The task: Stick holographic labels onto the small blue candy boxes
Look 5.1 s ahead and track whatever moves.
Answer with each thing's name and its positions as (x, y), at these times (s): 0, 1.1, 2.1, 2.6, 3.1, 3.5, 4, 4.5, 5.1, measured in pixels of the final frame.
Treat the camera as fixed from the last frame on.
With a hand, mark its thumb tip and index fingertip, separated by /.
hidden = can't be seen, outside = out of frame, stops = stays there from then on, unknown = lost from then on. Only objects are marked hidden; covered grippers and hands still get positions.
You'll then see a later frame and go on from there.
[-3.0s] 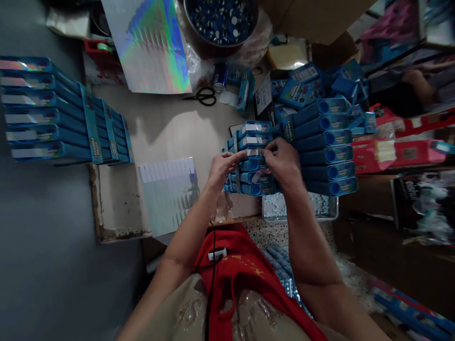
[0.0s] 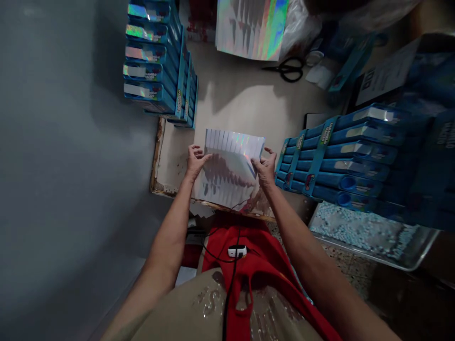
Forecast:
holographic label sheet: (230, 169) (231, 179) (236, 181) (238, 178) (236, 172) (228, 165) stops
holographic label strip: hidden hidden hidden hidden (213, 174) (264, 179) (360, 174) (345, 174) (348, 176)
left hand: (209, 156)/(198, 148) (211, 167)/(210, 160) (212, 159)/(208, 163) (212, 161)/(210, 166) (206, 158)/(205, 161) (251, 166)/(254, 169) (365, 169)/(332, 173) (349, 169)/(326, 172) (372, 216)/(341, 189)
right hand: (252, 159)/(261, 149) (248, 158)/(247, 159) (245, 155)/(243, 156) (211, 168)/(206, 161) (216, 180)/(217, 181) (275, 185)/(275, 191) (382, 174)/(370, 182) (359, 173)/(358, 183) (411, 163)/(415, 174)

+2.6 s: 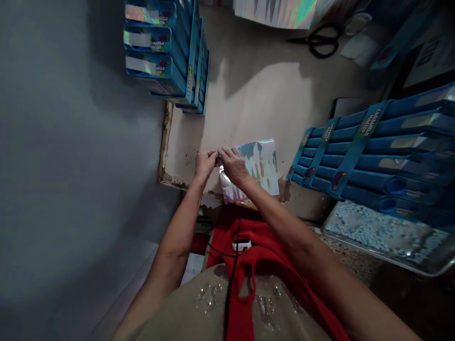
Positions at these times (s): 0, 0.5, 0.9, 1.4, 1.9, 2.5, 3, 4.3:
holographic label sheet: (250, 170) (249, 164) (240, 156) (240, 156) (240, 156) (240, 156) (240, 156) (245, 165)
holographic label strip: hidden (224, 165) (288, 176) (421, 175) (393, 173) (397, 176) stops
holographic label strip: hidden hidden hidden hidden hidden hidden (372, 196) (382, 202)
left hand: (223, 151)/(221, 156) (216, 147)/(215, 151) (275, 159)/(273, 162) (439, 170)/(381, 172) (405, 167)/(368, 170) (437, 229)/(387, 191) (408, 201)/(367, 204) (215, 149)/(214, 145)
right hand: (221, 158)/(217, 151) (227, 172)/(228, 173) (304, 184)/(301, 190) outside/(430, 184) (412, 173)/(406, 184) outside outside (235, 150)/(229, 144)

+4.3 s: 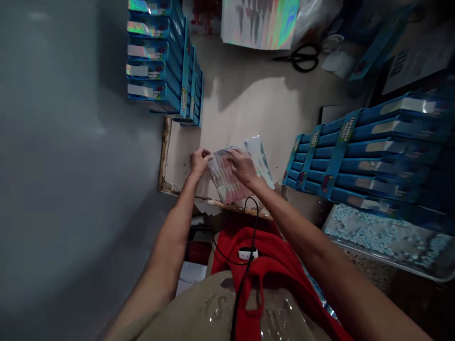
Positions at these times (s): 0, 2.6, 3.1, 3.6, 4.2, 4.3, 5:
holographic label sheet: (240, 171) (237, 162) stops
pack of six blue candy boxes: (390, 154) hidden (237, 82) stops
holographic label strip: hidden (360, 144) (369, 121) (358, 127) (349, 128) (348, 130) (352, 135)
right hand: (230, 158)/(224, 152) (372, 135)/(361, 141) (372, 118)/(360, 122) (366, 134)/(354, 121) (357, 135)/(362, 118) (357, 136)/(366, 118) (358, 133)/(352, 144)

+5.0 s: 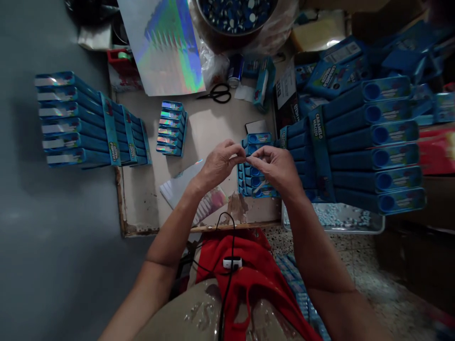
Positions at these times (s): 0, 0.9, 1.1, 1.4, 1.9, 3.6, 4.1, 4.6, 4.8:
holographic label sheet: (189, 192) (189, 192) (189, 192) (189, 192) (189, 192) (189, 192) (191, 198) (200, 197) (199, 199)
holographic label strip: (246, 157) (246, 149) (248, 145) (251, 139) (253, 139) stops
left hand: (247, 159)/(243, 160) (238, 142)/(239, 150) (244, 142)/(238, 149) (249, 134)/(242, 141) (250, 137)/(243, 143) (243, 156)/(238, 160) (180, 191)/(175, 186) (178, 188)/(181, 190) (178, 190)/(180, 191)
right hand: (245, 156)/(250, 162) (248, 144)/(256, 152) (254, 140)/(257, 147) (263, 137)/(261, 138) (261, 138)/(264, 136) (268, 151)/(262, 143) (199, 182)/(195, 182) (185, 192)/(178, 184) (188, 197)/(183, 192)

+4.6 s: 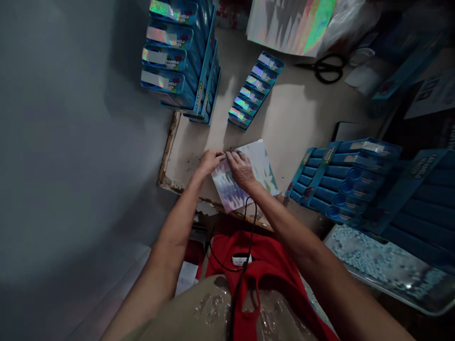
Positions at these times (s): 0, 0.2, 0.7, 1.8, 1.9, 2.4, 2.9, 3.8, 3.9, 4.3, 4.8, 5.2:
holographic label sheet: (245, 176) (243, 177) (244, 177) (239, 163) (239, 163) (239, 163) (239, 163) (239, 163) (239, 163) (239, 163) (239, 167) (237, 174)
holographic label strip: hidden hidden hidden (305, 181) (330, 177) (354, 166) (356, 167) (356, 167) (356, 167) (356, 167) hidden hidden
holographic label strip: hidden hidden hidden hidden hidden hidden hidden (353, 185) (350, 181) (341, 180) hidden hidden
left hand: (224, 157)/(225, 160) (224, 159)/(224, 161) (226, 158)/(229, 160) (302, 173)/(290, 171) (322, 170)/(310, 169) (344, 161)/(337, 161) (320, 164)/(314, 151) (346, 175)/(333, 180) (343, 173)/(333, 179) (334, 174)/(328, 178) (235, 149)/(228, 139) (232, 149)/(232, 151)
right hand: (231, 164)/(226, 153) (233, 171)/(228, 163) (235, 163)/(231, 153) (317, 181)/(310, 187) (345, 178)/(335, 184) (374, 171)/(367, 171) (390, 170)/(404, 163) (374, 191)/(394, 176) (374, 189)/(387, 173) (360, 186)/(374, 174) (321, 182)/(315, 177) (248, 157)/(241, 147)

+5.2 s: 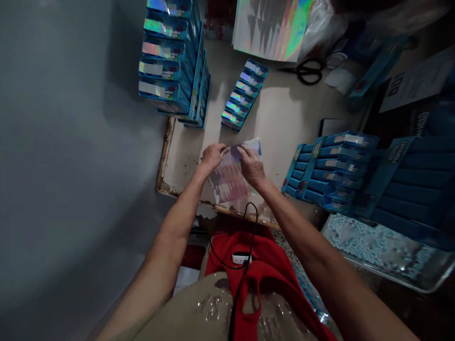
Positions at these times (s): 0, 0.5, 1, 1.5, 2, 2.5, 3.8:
holographic label sheet: (235, 174) (235, 179) (232, 171) (233, 163) stops
holographic label strip: hidden hidden (252, 177) (295, 182) (331, 186) (328, 181) hidden
left hand: (227, 151)/(227, 153) (228, 155)/(228, 159) (230, 148)/(230, 144) (293, 179)/(283, 178) (335, 183)/(313, 184) (324, 179)/(313, 182) (368, 176)/(353, 176)
right hand: (243, 158)/(236, 148) (237, 166)/(230, 156) (254, 175)/(254, 176) (304, 190)/(302, 194) (348, 189)/(344, 189) (341, 185)/(343, 184) (338, 189)/(339, 184)

